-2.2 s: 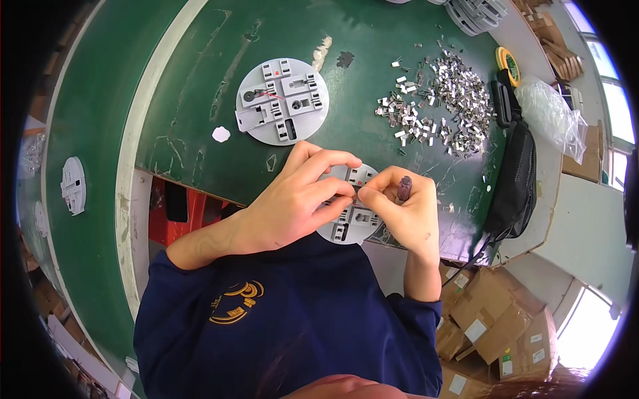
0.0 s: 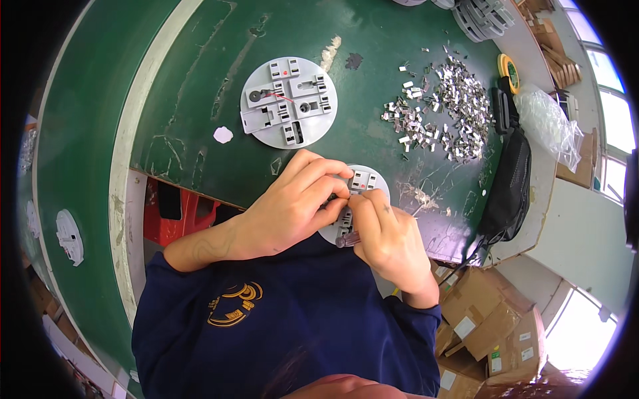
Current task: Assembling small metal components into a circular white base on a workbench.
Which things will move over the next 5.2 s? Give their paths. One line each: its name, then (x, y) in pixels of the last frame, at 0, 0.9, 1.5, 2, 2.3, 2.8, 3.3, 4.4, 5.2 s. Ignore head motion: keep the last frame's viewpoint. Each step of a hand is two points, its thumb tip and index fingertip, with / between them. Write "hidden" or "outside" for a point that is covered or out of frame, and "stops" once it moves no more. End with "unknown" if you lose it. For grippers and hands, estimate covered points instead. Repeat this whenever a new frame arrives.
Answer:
small screwdriver with translucent purple handle: (347, 239) (394, 215) (431, 215) (498, 245) (417, 161) (434, 198) (412, 238) (393, 241) (375, 223)
small metal clip: hidden hidden hidden hidden (402, 141) (394, 175) (365, 212) (358, 210) (349, 202)
left hand: (337, 206)/(341, 196) (339, 211)/(345, 189) (344, 249)/(355, 168) (342, 249)/(356, 168) (342, 246)/(356, 164) (346, 242)/(359, 178) (343, 212)/(351, 204) (341, 211)/(344, 203) (335, 206)/(339, 201)
right hand: (364, 218)/(357, 208) (365, 201)/(378, 210) (455, 207)/(410, 228) (495, 228)/(462, 238) (408, 154)/(409, 143) (397, 182)/(402, 173) (368, 218)/(373, 209) (364, 216)/(368, 209) (356, 209)/(356, 203)

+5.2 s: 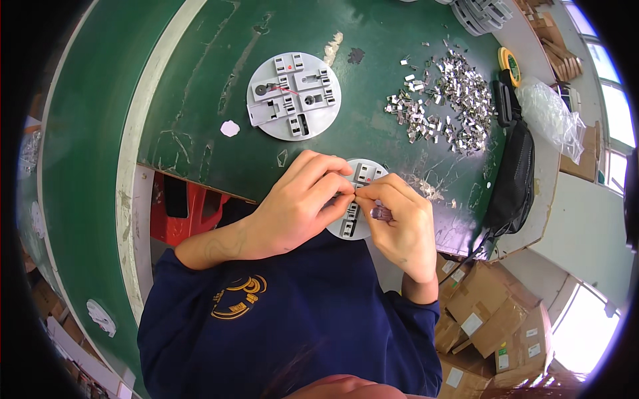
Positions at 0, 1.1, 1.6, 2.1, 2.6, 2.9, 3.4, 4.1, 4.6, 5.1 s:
round white plastic base: (354, 199) (358, 199) (357, 200) (357, 199) (356, 199) (353, 205) (81, 135) (61, 224) stops
round white plastic base: hidden (141, 20) (141, 20) (141, 20) (141, 20) (141, 20) (141, 20) (285, 76) (360, 192) (357, 191)
small screwdriver with translucent purple handle: (381, 213) (424, 239) (440, 235) (436, 243) (422, 214) (415, 202) (406, 185) (457, 210) (424, 206) (415, 195)
small metal clip: hidden hidden hidden hidden hidden hidden hidden (413, 182) (377, 193) (367, 184)
left hand: (342, 197)/(345, 191) (349, 242)/(364, 157) (345, 239)/(364, 159) (345, 240)/(365, 159) (344, 236)/(365, 160) (344, 237)/(360, 159) (107, 139)/(65, 149) (274, 130)/(262, 23) (343, 208)/(373, 169) (347, 192)/(357, 184)
right hand: (363, 200)/(362, 194) (437, 221)/(404, 241) (438, 230)/(409, 239) (441, 219)/(399, 230) (412, 235)/(405, 236) (419, 241)/(414, 242) (391, 170)/(395, 163) (417, 191)/(423, 183) (383, 196)/(385, 190) (373, 189)/(373, 183)

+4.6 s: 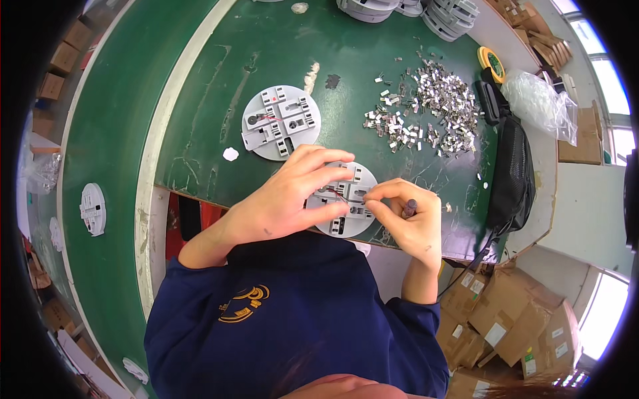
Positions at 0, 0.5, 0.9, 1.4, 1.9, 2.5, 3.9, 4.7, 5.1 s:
small screwdriver with translucent purple handle: (409, 208) (399, 199) (400, 192) (390, 202) (370, 217) (356, 219) (432, 165) (404, 136) (414, 144)
small metal clip: (363, 201) (353, 195) (354, 193) (349, 196) (344, 193) hidden hidden hidden hidden
left hand: (334, 219)/(356, 180) (336, 203)/(344, 195) (336, 204)/(345, 195) (334, 203)/(336, 194) (332, 201)/(333, 189) (332, 200)/(334, 187) unknown
right hand: (370, 204)/(370, 198) (360, 198)/(358, 193) (359, 196)/(357, 191) (357, 196)/(358, 193) (353, 198)/(353, 188) (348, 200)/(346, 195) (407, 143)/(401, 153) (385, 134)/(387, 121) (394, 134)/(397, 124)

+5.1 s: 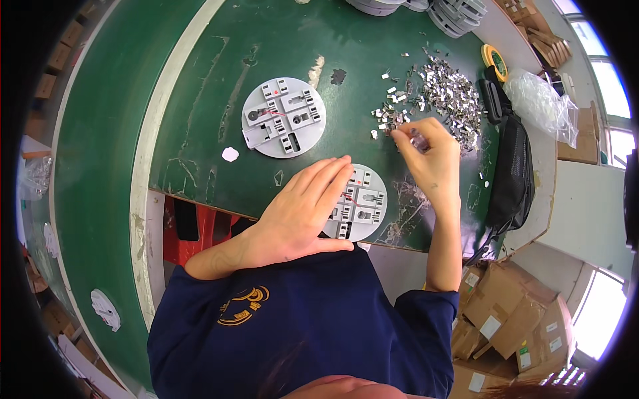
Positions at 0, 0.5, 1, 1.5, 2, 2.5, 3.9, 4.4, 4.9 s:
small screwdriver with translucent purple handle: (419, 143) (397, 135) (409, 210) (409, 230) (390, 241) (387, 241) (365, 224) (420, 223) (425, 231)
small metal clip: (388, 132) (379, 123) (361, 196) (370, 207) (363, 206) (360, 206) (346, 199) hidden hidden
right hand: (399, 132)/(403, 121) (386, 130)/(391, 122) (368, 197)/(370, 184) (371, 212)/(376, 205) (363, 208)/(371, 204) (362, 210)/(371, 207) (355, 207)/(354, 203) (380, 200)/(386, 221) (416, 215)/(389, 241)

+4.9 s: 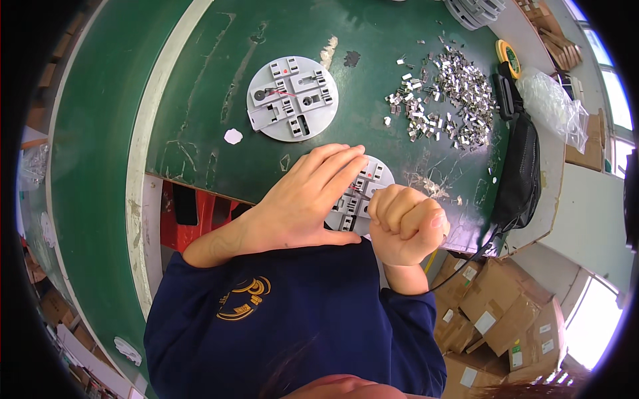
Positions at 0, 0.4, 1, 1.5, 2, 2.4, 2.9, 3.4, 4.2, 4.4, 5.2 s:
round white plastic base: (357, 196) (360, 198) (361, 199) (357, 199) (353, 209) (355, 203) (285, 209) (71, 166) stops
round white plastic base: hidden hidden hidden hidden hidden hidden outside outside (343, 37) (348, 190) (365, 196)
small screwdriver with translucent purple handle: (439, 228) (468, 251) (455, 239) (443, 228) (454, 215) (440, 212) (451, 215) (459, 218) (421, 168) (427, 180) (431, 176)
left hand: (350, 234)/(366, 158) (352, 218)/(367, 172) (354, 192)/(358, 186) (349, 193)/(357, 185) (346, 191)/(355, 182) (355, 222)/(369, 155) (291, 228)/(280, 129) (171, 38)/(125, 40) (328, 87)/outside (333, 231)/(371, 150) (357, 229)/(383, 176)
right hand: (432, 212)/(401, 235) (467, 228)/(428, 239) (478, 227)/(429, 216) (443, 213)/(408, 212) (451, 180)/(417, 206) (420, 193)/(405, 215) (486, 249)/(455, 249) (438, 193)/(436, 219) (413, 159)/(413, 149) (411, 169)/(414, 160) (411, 165)/(414, 159)

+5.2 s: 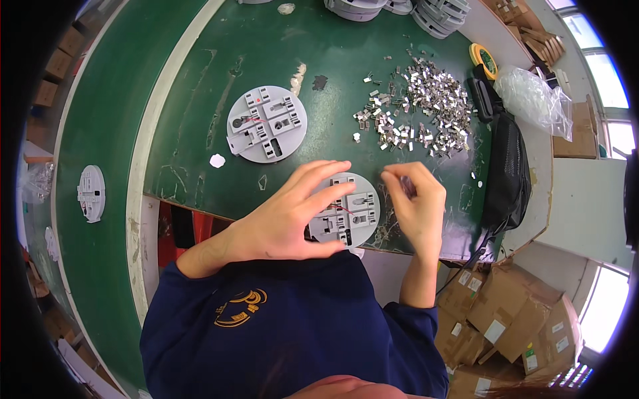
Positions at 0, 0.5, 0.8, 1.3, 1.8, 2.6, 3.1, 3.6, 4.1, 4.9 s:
small screwdriver with translucent purple handle: (408, 187) (390, 219) (393, 221) (386, 220) (379, 220) (336, 234) (355, 230) (452, 218) (418, 208) (387, 146)
small metal clip: (381, 172) (359, 206) (358, 211) (352, 214) (350, 213) (344, 211) (340, 210) hidden hidden hidden
left hand: (338, 244)/(355, 190) (330, 228)/(334, 216) (337, 219)/(344, 209) (336, 220)/(343, 211) (333, 218)/(338, 210) (327, 214)/(330, 206) (328, 216)/(329, 207) (342, 248)/(339, 183) unknown
right hand: (387, 178)/(390, 172) (365, 208)/(366, 203) (365, 216)/(365, 209) (367, 219)/(364, 211) (365, 220)/(363, 212) (349, 227)/(351, 216) (354, 221)/(350, 213) (399, 203)/(399, 226) (397, 194)/(394, 225) (371, 136)/(368, 129)

